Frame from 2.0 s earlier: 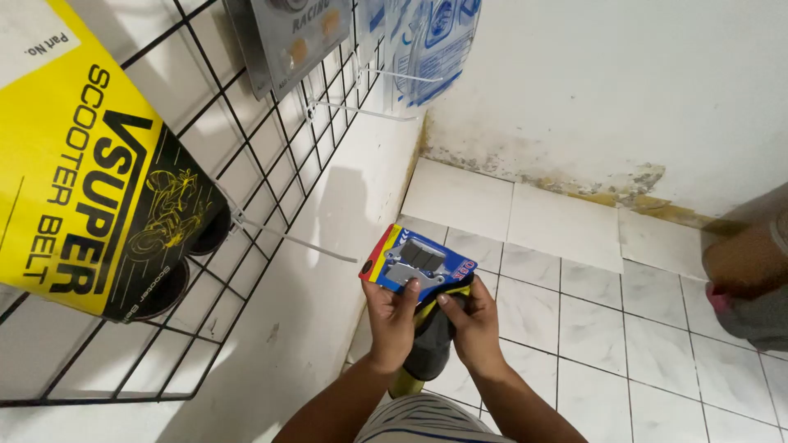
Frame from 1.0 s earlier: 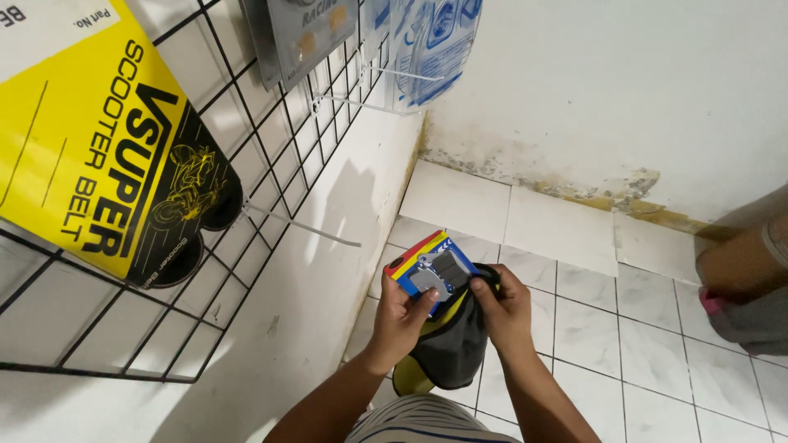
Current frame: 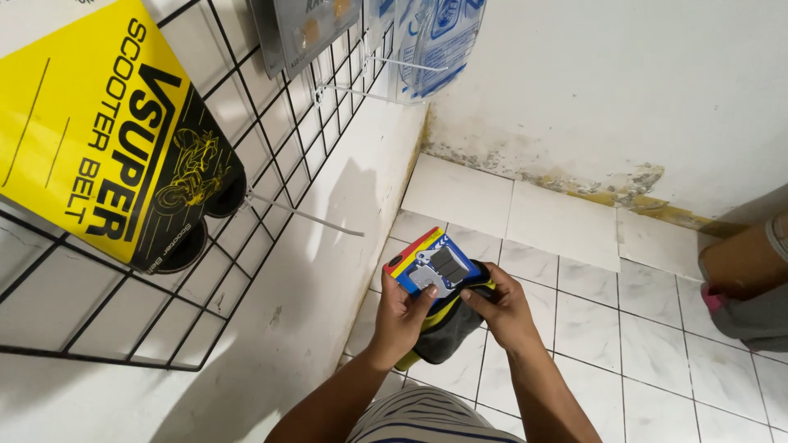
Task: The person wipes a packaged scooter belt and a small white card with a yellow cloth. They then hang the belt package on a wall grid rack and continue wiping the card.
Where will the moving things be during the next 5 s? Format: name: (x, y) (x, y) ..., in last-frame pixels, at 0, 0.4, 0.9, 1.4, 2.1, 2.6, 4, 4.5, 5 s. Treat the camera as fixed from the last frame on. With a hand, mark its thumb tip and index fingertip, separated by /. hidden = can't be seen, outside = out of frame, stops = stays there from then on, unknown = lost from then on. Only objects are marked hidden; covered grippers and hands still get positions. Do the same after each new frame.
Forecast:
blue brake pad package: (431, 267) (433, 270) (436, 272) (434, 272) (423, 282) (433, 301) (439, 295) (444, 304) (444, 307)
yellow and gray cloth: (448, 322) (453, 328) (450, 323) (446, 327) (434, 338) (436, 352) (441, 342) (466, 334) (459, 332)
left hand: (438, 293)/(416, 264) (439, 300)/(419, 270) (437, 300)/(420, 270) (437, 306)/(417, 271) (418, 315)/(382, 273) (415, 318)/(394, 270) (421, 315)/(412, 267) (436, 315)/(444, 269) (437, 320)/(451, 285)
right hand: (458, 295)/(462, 272) (475, 284)/(468, 282) (462, 295)/(463, 279) (464, 291)/(459, 279) (452, 312)/(447, 292) (454, 325)/(453, 307) (475, 283)/(471, 275) (470, 284)/(473, 283) (472, 294)/(469, 284)

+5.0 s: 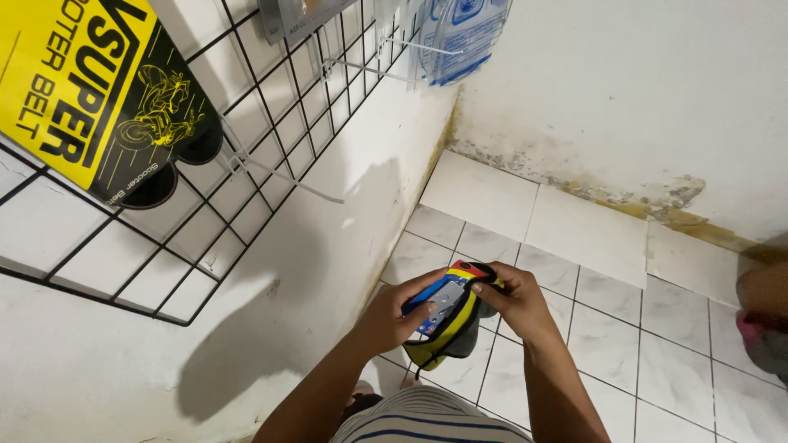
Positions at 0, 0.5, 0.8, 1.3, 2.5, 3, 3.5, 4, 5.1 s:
blue brake pad package: (441, 297) (441, 273) (445, 277) (445, 280) (437, 278) (432, 270) (424, 271) (427, 265) (454, 254)
yellow and gray cloth: (456, 325) (439, 321) (453, 315) (478, 311) (458, 319) (436, 321) (439, 322) (445, 305) (460, 293)
left hand: (433, 308)/(449, 275) (429, 281)/(412, 255) (435, 285)/(416, 257) (434, 283)/(414, 256) (426, 278)/(413, 249) (425, 277)/(411, 248) (416, 275)/(402, 249) (417, 274)/(417, 239) (441, 279)/(443, 254)
right hand: (473, 289)/(471, 279) (471, 285)/(473, 270) (480, 281)/(481, 272) (521, 273)/(508, 247) (469, 293)/(465, 269) (463, 279)/(461, 276) (458, 274)/(455, 277) (460, 257)/(465, 255) (473, 260)/(475, 246)

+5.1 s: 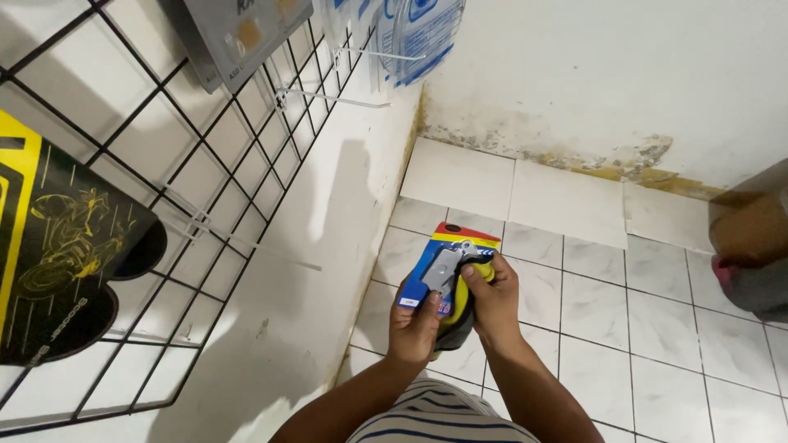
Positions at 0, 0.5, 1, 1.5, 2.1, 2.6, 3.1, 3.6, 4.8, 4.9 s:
blue brake pad package: (447, 269) (447, 278) (443, 294) (445, 302) (447, 287) (444, 288) (443, 285) (440, 292) (428, 306) (429, 306)
yellow and gray cloth: (458, 308) (463, 312) (459, 342) (463, 361) (463, 335) (468, 334) (465, 331) (466, 334) (462, 348) (467, 343)
left hand: (437, 298)/(435, 271) (438, 310)/(435, 282) (431, 323)/(429, 307) (430, 335)/(430, 314) (436, 322)/(434, 300) (428, 318)/(427, 292) (428, 315)/(426, 291) (424, 321)/(422, 292) (417, 335)/(417, 304) (420, 334)/(419, 303)
right hand: (466, 271)/(467, 255) (468, 274)/(466, 263) (448, 326)/(461, 284) (453, 337)/(463, 288) (450, 316)/(464, 276) (478, 290)/(470, 282) (478, 287)/(473, 282) (480, 290)/(479, 270) (473, 311)/(459, 282) (468, 310)/(456, 272)

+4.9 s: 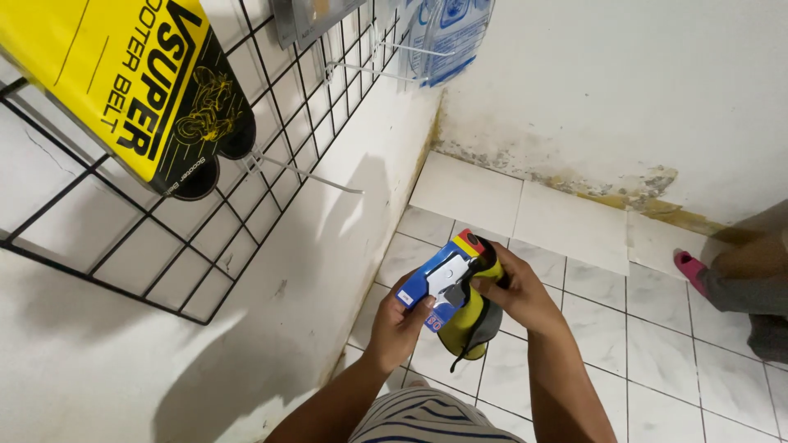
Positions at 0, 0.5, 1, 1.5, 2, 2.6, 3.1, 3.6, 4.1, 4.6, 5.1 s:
blue brake pad package: (441, 278) (456, 260) (462, 260) (463, 238) (463, 220) (459, 201) (443, 202) (455, 216) (472, 232) stops
yellow and gray cloth: (473, 315) (473, 285) (470, 305) (476, 273) (476, 263) (466, 260) (471, 263) (483, 263) (478, 276) (484, 265) (484, 276)
left hand: (431, 302)/(432, 275) (448, 291)/(446, 261) (448, 287)/(449, 258) (453, 267)/(451, 237) (454, 247)/(453, 218) (448, 233)/(442, 203) (433, 232)/(429, 211) (448, 246)/(437, 217) (461, 265)/(454, 236) (463, 267)/(457, 236) (470, 272)/(463, 242)
right hand: (476, 286)/(467, 251) (481, 261)/(482, 222) (488, 262)/(487, 226) (492, 230)/(489, 205) (488, 220)/(496, 179) (468, 236)/(478, 198) (504, 227)/(488, 208) (498, 265)/(505, 227) (482, 260)/(506, 209) (482, 259)/(514, 203) (495, 260)/(516, 206)

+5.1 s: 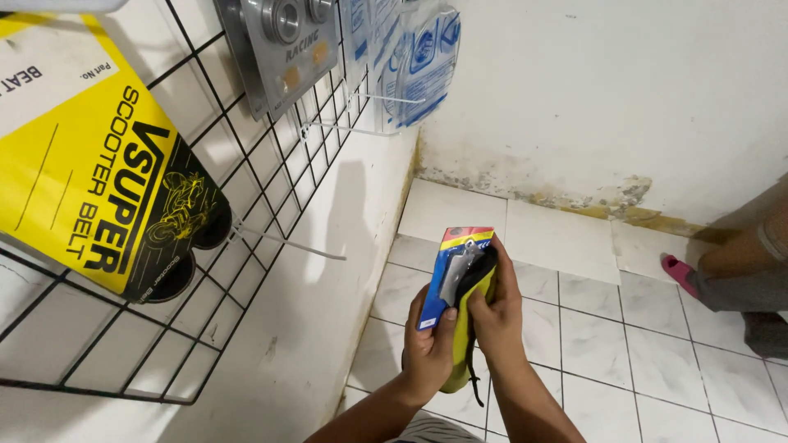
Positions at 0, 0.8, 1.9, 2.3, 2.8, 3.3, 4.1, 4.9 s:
blue brake pad package: (457, 276) (450, 273) (449, 291) (429, 275) (441, 282) (443, 282) (448, 271) (440, 276)
yellow and gray cloth: (468, 315) (468, 320) (463, 324) (425, 323) (448, 336) (437, 326) (439, 330) (435, 349)
left hand: (453, 314)/(443, 283) (440, 310)/(428, 276) (438, 317)/(438, 285) (418, 289)/(388, 251) (434, 293)/(415, 257) (434, 295)/(414, 253) (425, 293)/(382, 247) (442, 294)/(433, 284)
right hand: (477, 297)/(492, 242) (470, 306)/(506, 237) (493, 293)/(503, 232) (469, 302)/(476, 244) (470, 303)/(480, 247) (474, 298)/(480, 241) (479, 285)/(497, 243) (456, 306)/(484, 261)

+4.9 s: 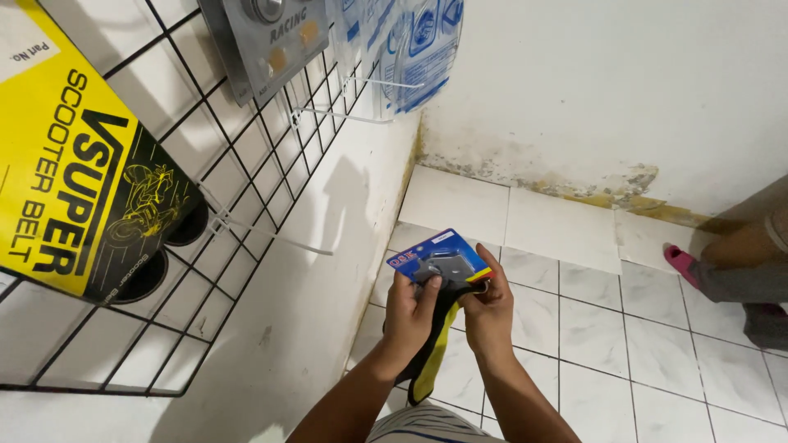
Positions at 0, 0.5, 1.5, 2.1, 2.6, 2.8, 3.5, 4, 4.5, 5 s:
blue brake pad package: (440, 263) (435, 260) (451, 261) (453, 273) (446, 271) (451, 280) (441, 296) (450, 295) (448, 303) (450, 304)
yellow and gray cloth: (433, 337) (456, 317) (463, 315) (455, 335) (453, 334) (455, 338) (453, 335) (475, 334) (465, 328) (482, 336)
left hand: (440, 282)/(432, 272) (431, 275)/(425, 264) (432, 287)/(414, 236) (432, 299)/(417, 247) (430, 298)/(409, 250) (432, 307)/(415, 257) (425, 320)/(416, 271) (435, 319)/(430, 270) (431, 327)/(435, 277) (432, 327)/(437, 282)
right hand: (455, 295)/(485, 249) (472, 301)/(495, 234) (484, 296)/(493, 234) (494, 283)/(519, 227) (480, 311)/(501, 250) (491, 302)/(509, 240) (478, 290)/(491, 229) (483, 283)/(484, 230) (496, 298)/(501, 241) (488, 288)/(496, 238)

